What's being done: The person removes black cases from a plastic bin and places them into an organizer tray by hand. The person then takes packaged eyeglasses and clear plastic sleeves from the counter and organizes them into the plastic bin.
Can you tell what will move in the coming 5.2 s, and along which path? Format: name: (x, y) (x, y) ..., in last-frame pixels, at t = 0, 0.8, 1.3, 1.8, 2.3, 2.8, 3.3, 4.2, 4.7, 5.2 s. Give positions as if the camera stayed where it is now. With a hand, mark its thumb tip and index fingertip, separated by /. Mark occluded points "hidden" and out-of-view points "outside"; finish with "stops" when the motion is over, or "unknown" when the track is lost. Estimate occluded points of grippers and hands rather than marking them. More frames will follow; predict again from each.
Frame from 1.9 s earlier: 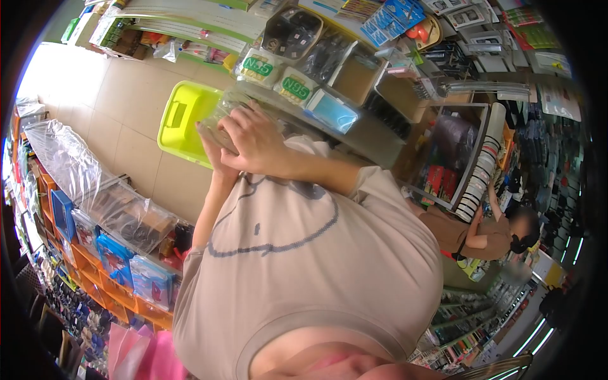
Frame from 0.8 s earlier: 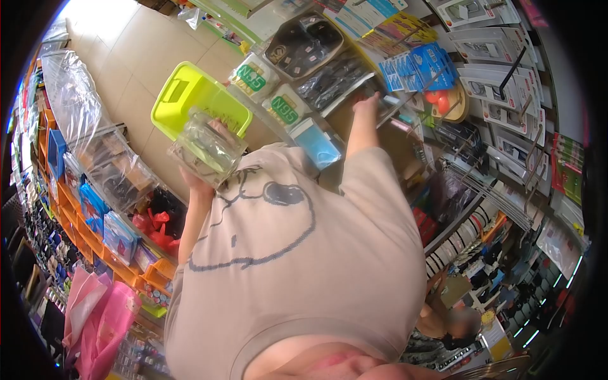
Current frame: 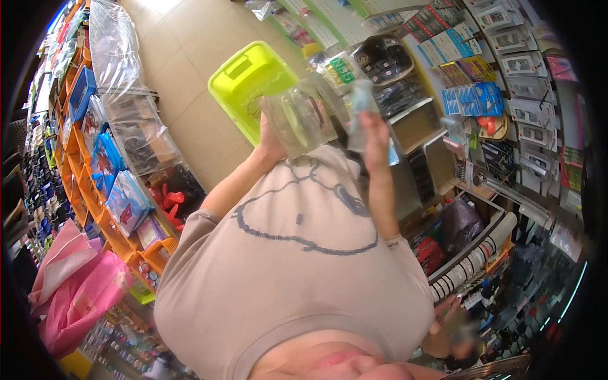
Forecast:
stack of packaged eyeglasses: (299, 118) (284, 128) (302, 103) (309, 103) (316, 104) (308, 107) (273, 132) (252, 172) (271, 183) (286, 198)
packaged light blue eyeglasses: (361, 109) (269, 129) (291, 106) (301, 106) (312, 107) (299, 108) (264, 131) (246, 172) (268, 180) (278, 196)
packaged black eyeglasses: hidden hidden hidden (441, 128) (440, 126) (414, 118) (282, 121) (262, 169) (284, 182) (297, 201)
left hand: (268, 95)/(302, 95) (258, 106)/(289, 106) (275, 90)/(301, 85) unknown
right hand: (366, 116)/(360, 112) (300, 126)/(306, 117) (416, 121)/(413, 120) (434, 116)/(425, 117) (436, 114)/(424, 115) (421, 116)/(412, 114) (297, 128)/(300, 112) (264, 170)/(270, 158) (294, 182)/(301, 165) (305, 205)/(314, 184)

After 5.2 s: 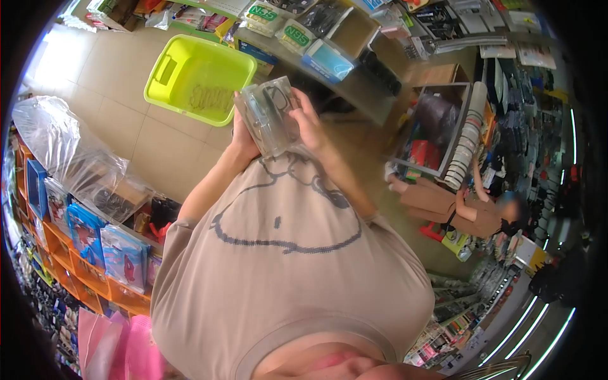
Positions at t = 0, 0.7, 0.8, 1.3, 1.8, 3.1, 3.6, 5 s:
stack of packaged eyeglasses: (270, 117) (282, 163) (281, 163) (204, 168) (150, 167) (182, 71) (191, 76) (193, 70)
packaged light blue eyeglasses: (260, 117) (282, 162) (279, 162) (189, 173) (131, 168) (179, 60) (189, 67) hidden
packaged black eyeglasses: (282, 110) (300, 159) (298, 161) (202, 169) (143, 163) (186, 65) (194, 72) (199, 69)
left hand: (236, 94)/(275, 91) (266, 139)/(294, 140) (262, 140)/(292, 141) (172, 154)/(197, 153) (126, 159)/(137, 154) (167, 54)/(176, 64) (182, 58)/(187, 65) (185, 68)/(185, 65)
right hand: (292, 111)/(290, 90) (310, 160)/(316, 135) (306, 161)/(314, 137) (181, 197)/(214, 148) (122, 185)/(140, 145) (168, 64)/(190, 56) (194, 58)/(201, 62) (192, 68)/(206, 66)

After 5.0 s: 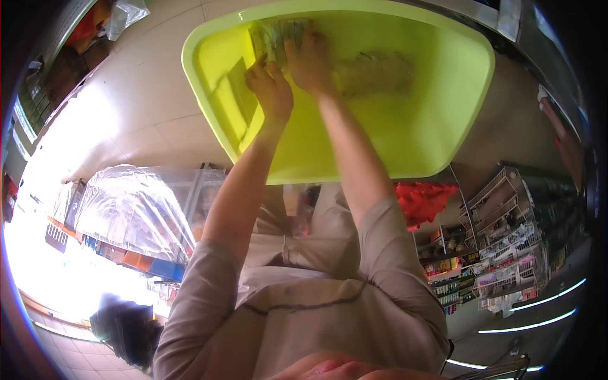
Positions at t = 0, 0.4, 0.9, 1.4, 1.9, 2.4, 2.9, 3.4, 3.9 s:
packaged black eyeglasses: (297, 37) (301, 51) stops
bunch of thin eyeglasses in clear sleeves: (350, 78) (344, 80) (342, 79) (343, 78) (345, 73) (345, 73) (342, 71) (333, 72) (326, 73)
left hand: (276, 65)/(267, 56) (302, 90)/(293, 84) (320, 88)/(302, 82) (327, 89)/(316, 85) (348, 88)/(323, 84) (356, 88)/(332, 83) (344, 94)/(325, 80) (344, 92)/(321, 82) (345, 95)/(316, 84)
right hand: (286, 48)/(310, 26) (350, 83)/(357, 74) (371, 96)/(375, 89) (361, 91)/(367, 87) (360, 90)/(367, 85) (354, 91)/(372, 80) (343, 91)/(361, 80) (334, 87)/(349, 80) (323, 86)/(335, 79)

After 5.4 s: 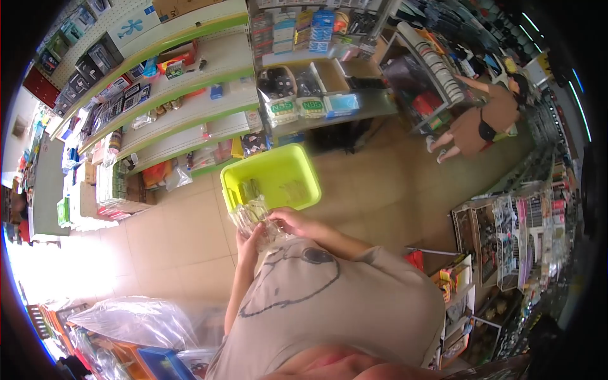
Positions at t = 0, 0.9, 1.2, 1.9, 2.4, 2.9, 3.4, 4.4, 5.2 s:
bunch of thin eyeglasses in clear sleeves: (253, 218) (299, 231) (366, 208) (411, 169) (403, 120) (367, 106) (362, 96) (366, 103) (381, 81)
thin eyeglasses in a clear sleeve: hidden (340, 228) (384, 208) (428, 185) (422, 139) (386, 95) (358, 69) hidden hidden
left hand: (261, 225)/(252, 217) (312, 234)/(309, 228) (375, 210)/(370, 207) (419, 174)/(413, 172) (412, 123)/(403, 123) (377, 104)/(370, 107) (366, 92)/(359, 94) (371, 97)/(362, 104) (379, 81)/(372, 84)
right hand: (272, 214)/(266, 216) (340, 227)/(338, 229) (381, 214)/(379, 212) (429, 188)/(425, 188) (425, 147)/(422, 145) (392, 96)/(389, 97) (359, 70)/(358, 71) (356, 68)/(354, 62) (392, 82)/(390, 77)

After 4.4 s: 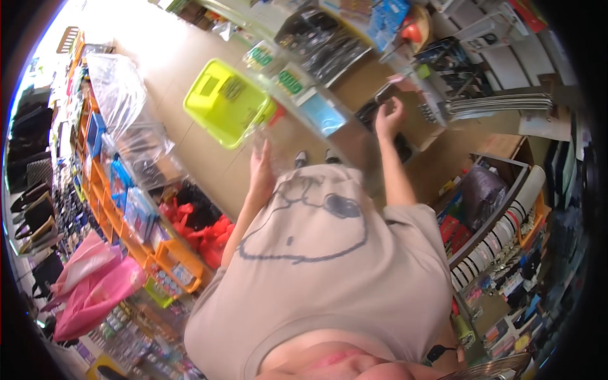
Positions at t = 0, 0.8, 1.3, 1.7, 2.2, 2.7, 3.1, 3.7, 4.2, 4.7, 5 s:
bunch of thin eyeglasses in clear sleeves: (259, 141) (297, 144) (299, 156) (299, 155) (286, 143) (271, 160) (267, 172) (280, 145) (324, 143) (332, 157) (311, 146)
thin eyeglasses in a clear sleeve: hidden hidden (308, 163) (310, 160) (368, 133) (400, 107) (398, 99) hidden hidden hidden hidden
thin eyeglasses in a clear sleeve: hidden hidden hidden hidden hidden hidden hidden hidden (336, 144) (361, 169) (378, 165)
left hand: (266, 142)/(267, 136) (295, 141)/(304, 134) (292, 153)/(305, 151) (291, 153)/(302, 146) (282, 139)/(294, 133) (266, 152)/(271, 147) (261, 165)/(267, 161) (272, 148)/(280, 142) (325, 152)/(330, 139) (336, 161)/(343, 154) (316, 144)/(321, 142)
right hand: (383, 105)/(393, 99) (296, 165)/(308, 157) (309, 177)/(314, 172) (307, 173)/(314, 168) (374, 130)/(373, 131) (403, 106)/(401, 108) (399, 99)/(401, 104) (399, 111)/(402, 110) (336, 154)/(336, 146) (362, 179)/(361, 172) (383, 170)/(379, 166)

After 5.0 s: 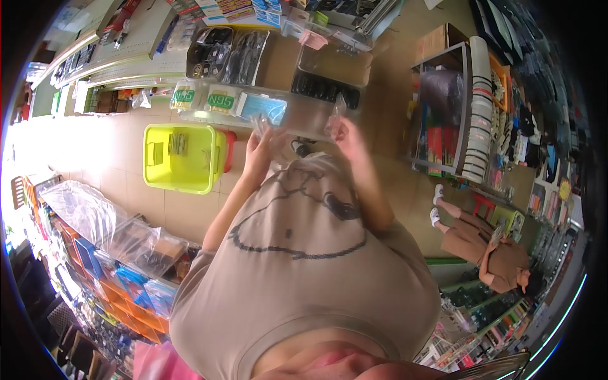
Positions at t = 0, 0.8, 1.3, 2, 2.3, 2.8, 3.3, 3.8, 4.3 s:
bunch of thin eyeglasses in clear sleeves: (267, 133) (241, 172) (242, 183) (238, 149) (253, 138) (276, 138) (271, 142) (248, 143) (232, 155)
thin eyeglasses in a clear sleeve: (335, 116) (327, 61) (322, 57) hidden hidden hidden hidden hidden hidden
thin eyeglasses in a clear sleeve: hidden hidden hidden hidden hidden (289, 136) (294, 141) (317, 108) (346, 67)
left hand: (269, 128)/(273, 125) (237, 168)/(239, 164) (238, 177)/(240, 174) (243, 148)/(243, 143) (261, 136)/(262, 131) (283, 144)/(287, 140) (286, 149)/(289, 144) (258, 140)/(258, 133) (241, 152)/(239, 148)
right hand: (342, 117)/(336, 116) (329, 60)/(334, 63) (324, 59)/(327, 61) (312, 79)/(314, 77) (272, 149)/(271, 135) (293, 159)/(296, 144) (299, 160)/(301, 148) (318, 115)/(315, 113) (344, 68)/(342, 70)

